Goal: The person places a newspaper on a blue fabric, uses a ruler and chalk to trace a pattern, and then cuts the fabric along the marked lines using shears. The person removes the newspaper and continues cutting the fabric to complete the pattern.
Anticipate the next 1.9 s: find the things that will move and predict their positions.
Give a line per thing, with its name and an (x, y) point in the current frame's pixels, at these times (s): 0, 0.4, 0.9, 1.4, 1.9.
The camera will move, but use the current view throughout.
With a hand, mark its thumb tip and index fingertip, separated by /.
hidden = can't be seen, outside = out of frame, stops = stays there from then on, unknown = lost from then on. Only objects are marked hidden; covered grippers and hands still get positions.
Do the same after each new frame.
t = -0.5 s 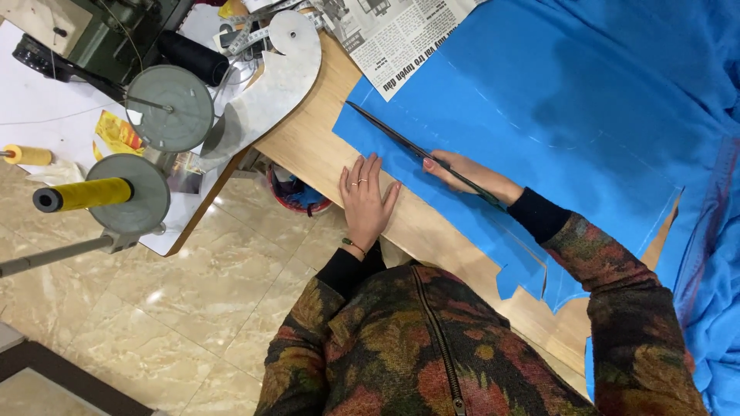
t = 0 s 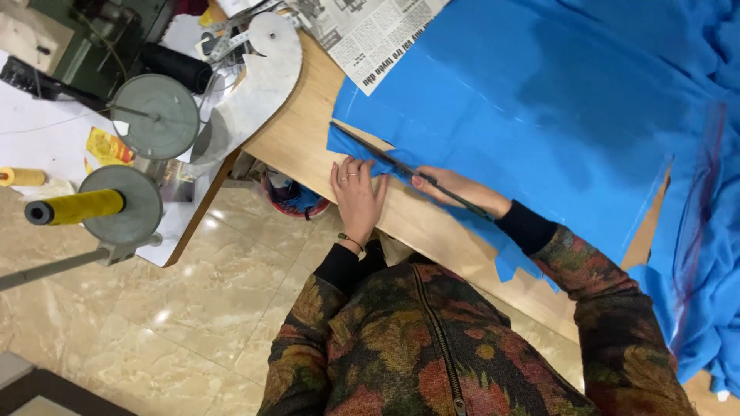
large dark tailor's shears: (407, 170) (424, 192) (397, 155) (421, 167) (568, 204)
narrow blue fabric strip: (399, 176) (401, 178) (390, 172) (395, 204) (251, 206)
left hand: (388, 177)/(372, 163) (375, 176)/(364, 162) (372, 173)/(362, 165) (312, 194)/(308, 181) (213, 206)/(213, 204)
right hand: (410, 178)/(411, 185) (429, 195)/(417, 199) (402, 155)/(396, 160) (440, 171)/(417, 176) (593, 221)/(545, 211)

